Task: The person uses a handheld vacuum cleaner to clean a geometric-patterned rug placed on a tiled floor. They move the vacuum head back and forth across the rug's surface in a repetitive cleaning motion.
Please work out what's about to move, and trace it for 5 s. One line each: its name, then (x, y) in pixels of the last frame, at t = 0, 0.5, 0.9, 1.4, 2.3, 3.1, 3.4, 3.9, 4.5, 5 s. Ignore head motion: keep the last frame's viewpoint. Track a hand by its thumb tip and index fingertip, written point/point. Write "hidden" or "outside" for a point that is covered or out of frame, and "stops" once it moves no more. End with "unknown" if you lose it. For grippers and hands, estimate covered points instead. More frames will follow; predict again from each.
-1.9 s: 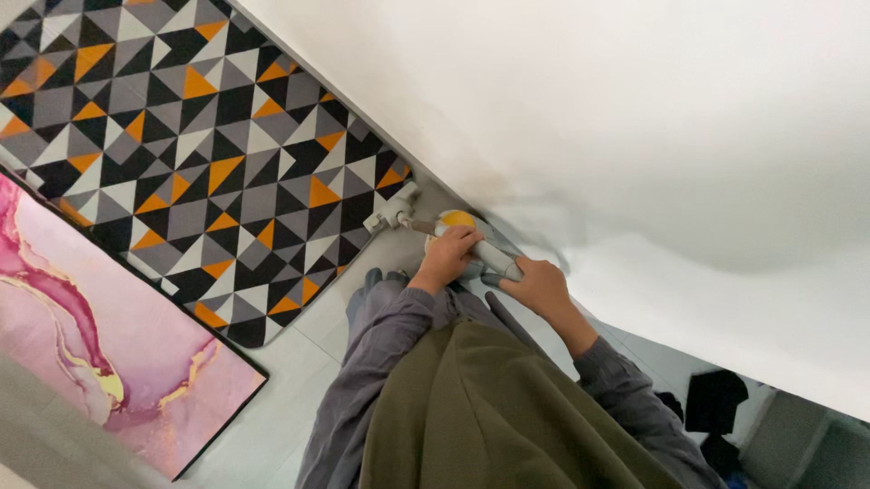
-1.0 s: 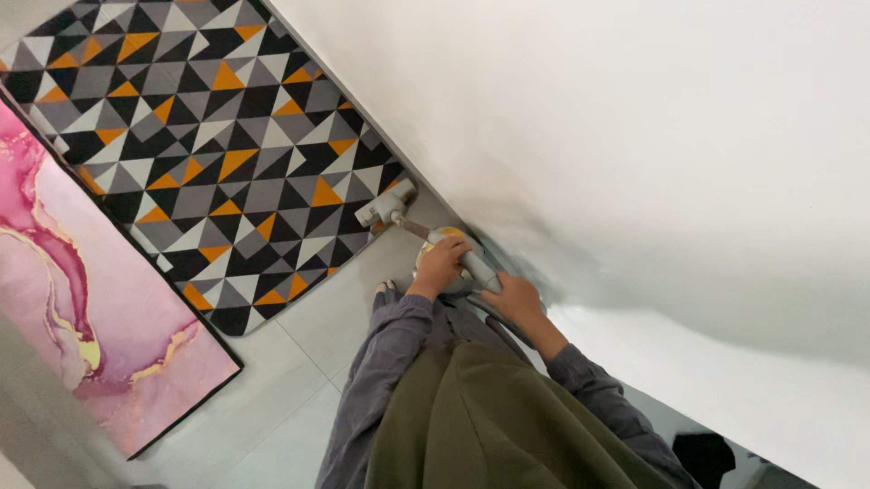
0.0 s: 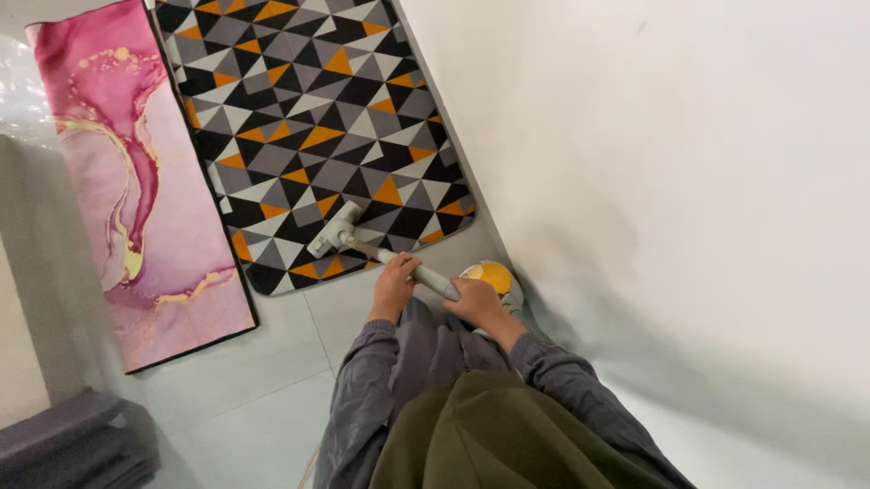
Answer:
grey vacuum cleaner wand with floor head: (386, 257) (433, 256) (497, 250) (499, 221) (389, 94) (360, 20) outside outside outside outside
left hand: (415, 279)/(419, 263) (468, 282)/(471, 261) (528, 276)/(539, 257) (528, 253)/(539, 232) (415, 130)/(427, 111) (389, 51)/(400, 29) outside outside outside outside
right hand: (445, 302)/(451, 278) (498, 306)/(506, 282) (558, 305)/(568, 288) (560, 283)/(571, 257) (445, 162)/(463, 136) (422, 82)/(438, 60) (418, 27)/(435, 6) outside outside outside

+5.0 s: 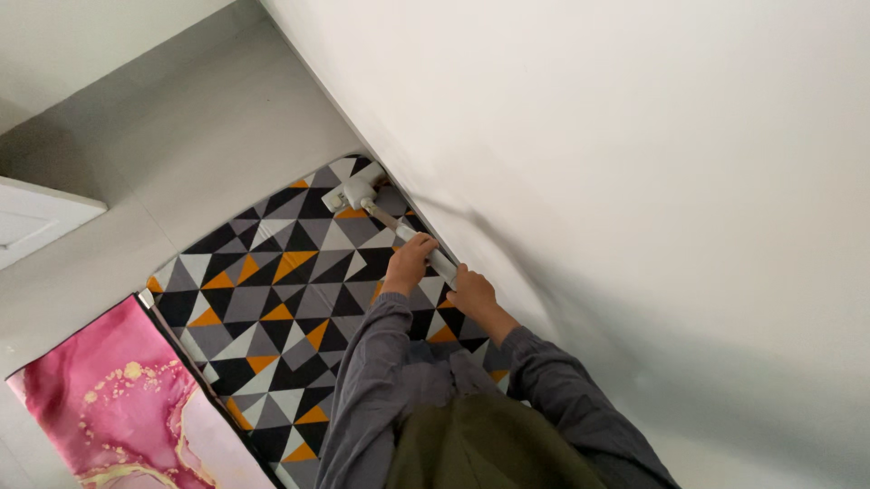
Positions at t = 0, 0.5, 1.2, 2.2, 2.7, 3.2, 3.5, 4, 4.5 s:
grey vacuum cleaner wand with floor head: (404, 232) (419, 253) (429, 271) (381, 246) (331, 211) (327, 214) (336, 229) (367, 273) (386, 294)
left hand: (426, 259)/(436, 244) (436, 281)/(447, 264) (445, 299)/(455, 282) (400, 271)/(412, 256) (355, 235)/(358, 219) (348, 240)/(352, 223) (359, 259)/(363, 240) (390, 300)/(395, 280) (410, 323)/(416, 304)
right hand: (451, 295)/(463, 280) (461, 316)/(473, 297) (473, 332)/(482, 315) (431, 308)/(445, 294) (382, 266)/(392, 254) (373, 269)/(382, 252) (386, 287)/(396, 273) (418, 326)/(429, 308) (437, 347)/(444, 324)

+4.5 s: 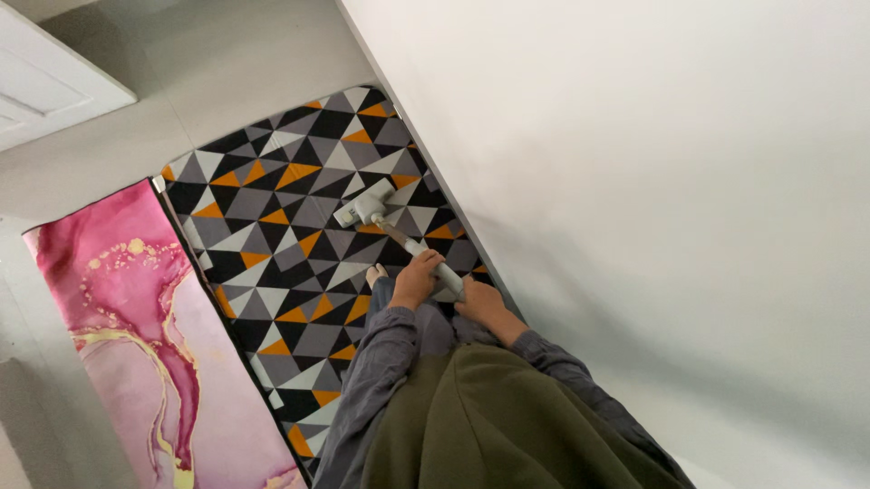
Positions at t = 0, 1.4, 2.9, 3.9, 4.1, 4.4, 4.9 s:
grey vacuum cleaner wand with floor head: (413, 247) (340, 203) (311, 200) (390, 266) (389, 263) (367, 241) (272, 189)
left hand: (434, 278)/(443, 260) (367, 230)/(374, 212) (334, 222)/(336, 204) (411, 291)/(416, 269) (410, 281)/(420, 266) (386, 261)/(396, 245) (292, 207)/(301, 192)
right hand: (457, 306)/(466, 286) (392, 261)/(405, 246) (365, 260)/(382, 246) (457, 325)/(465, 306) (461, 320)/(463, 302) (440, 298)/(449, 283) (341, 247)/(351, 231)

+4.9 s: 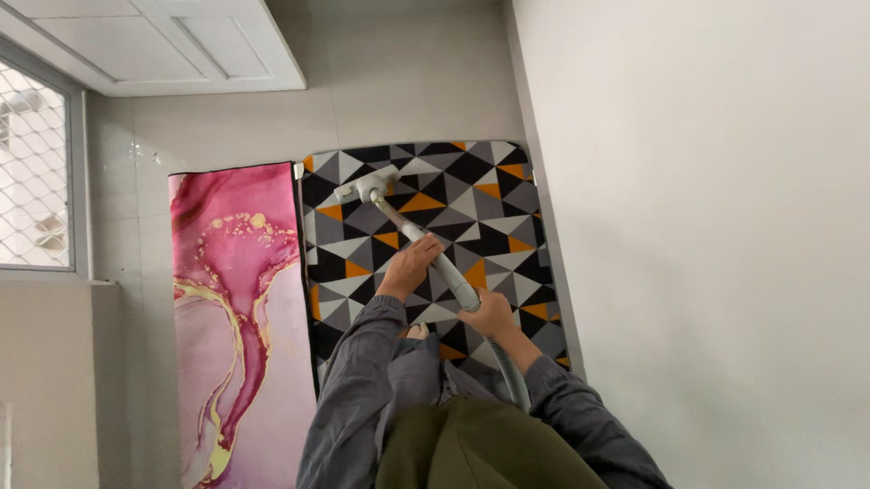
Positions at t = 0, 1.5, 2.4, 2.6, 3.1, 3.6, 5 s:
grey vacuum cleaner wand with floor head: (413, 232) (468, 315) (486, 336) (474, 320) (399, 236) (375, 223) (493, 364)
left hand: (426, 257)/(441, 246) (487, 342)/(498, 326) (512, 360)/(526, 345) (507, 348)/(515, 328) (417, 266)/(431, 250) (394, 252)/(402, 238) (531, 397)/(536, 368)
right hand: (459, 314)/(471, 299) (528, 387)/(533, 369) (559, 400)/(567, 384) (551, 384)/(560, 369) (452, 307)/(467, 298) (419, 293)/(430, 284) (565, 426)/(576, 408)

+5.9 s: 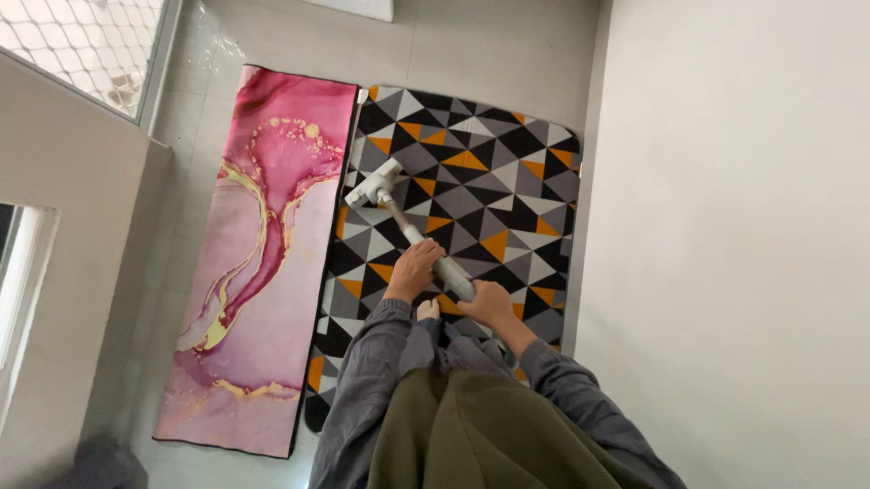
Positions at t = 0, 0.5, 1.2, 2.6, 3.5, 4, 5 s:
grey vacuum cleaner wand with floor head: (413, 235) (405, 228) (442, 295) (394, 249) (448, 313) (465, 356) (385, 310)
left hand: (431, 269)/(442, 252) (423, 261)/(433, 241) (459, 329)/(472, 312) (413, 282)/(422, 264) (474, 347)/(481, 328) (495, 391)/(502, 372) (405, 335)/(416, 320)
right hand: (460, 303)/(473, 293) (453, 291)/(464, 283) (491, 361)/(503, 351) (440, 313)/(454, 303) (502, 379)/(508, 362) (524, 424)/(536, 412) (439, 369)/(450, 352)

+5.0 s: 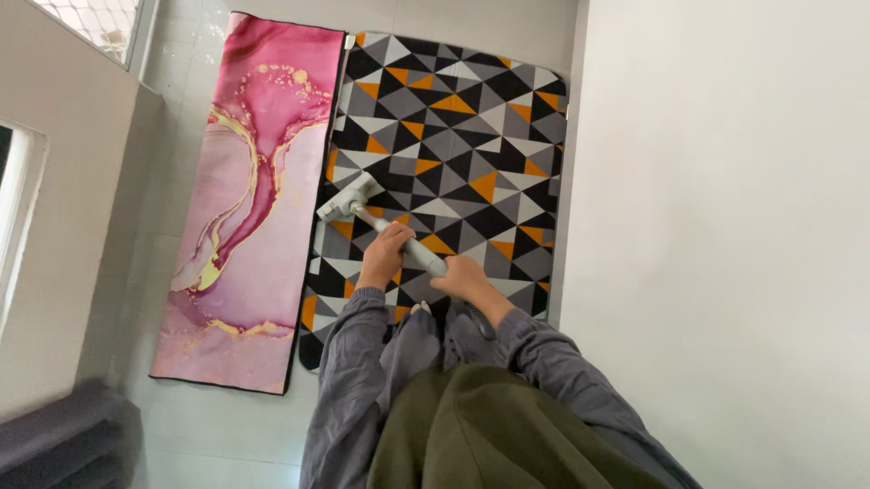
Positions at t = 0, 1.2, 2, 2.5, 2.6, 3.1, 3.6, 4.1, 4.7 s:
grey vacuum cleaner wand with floor head: (382, 225) (468, 309) (502, 275) (490, 208) (487, 212) (491, 236) (493, 267) (508, 292) (541, 280)
left hand: (400, 249)/(411, 233) (488, 334)/(501, 316) (520, 306)/(540, 293) (489, 239)/(509, 230) (485, 240)/(504, 234) (490, 265)/(506, 259) (494, 297)/(508, 288) (511, 324)/(529, 313) (549, 315)/(568, 310)
right hand: (433, 283)/(444, 271) (530, 366)/(539, 352) (549, 355)/(559, 347) (493, 289)/(505, 286) (488, 289)/(500, 289) (488, 313)/(504, 318) (503, 343)/(518, 342) (520, 370)/(535, 370) (559, 371)/(569, 373)

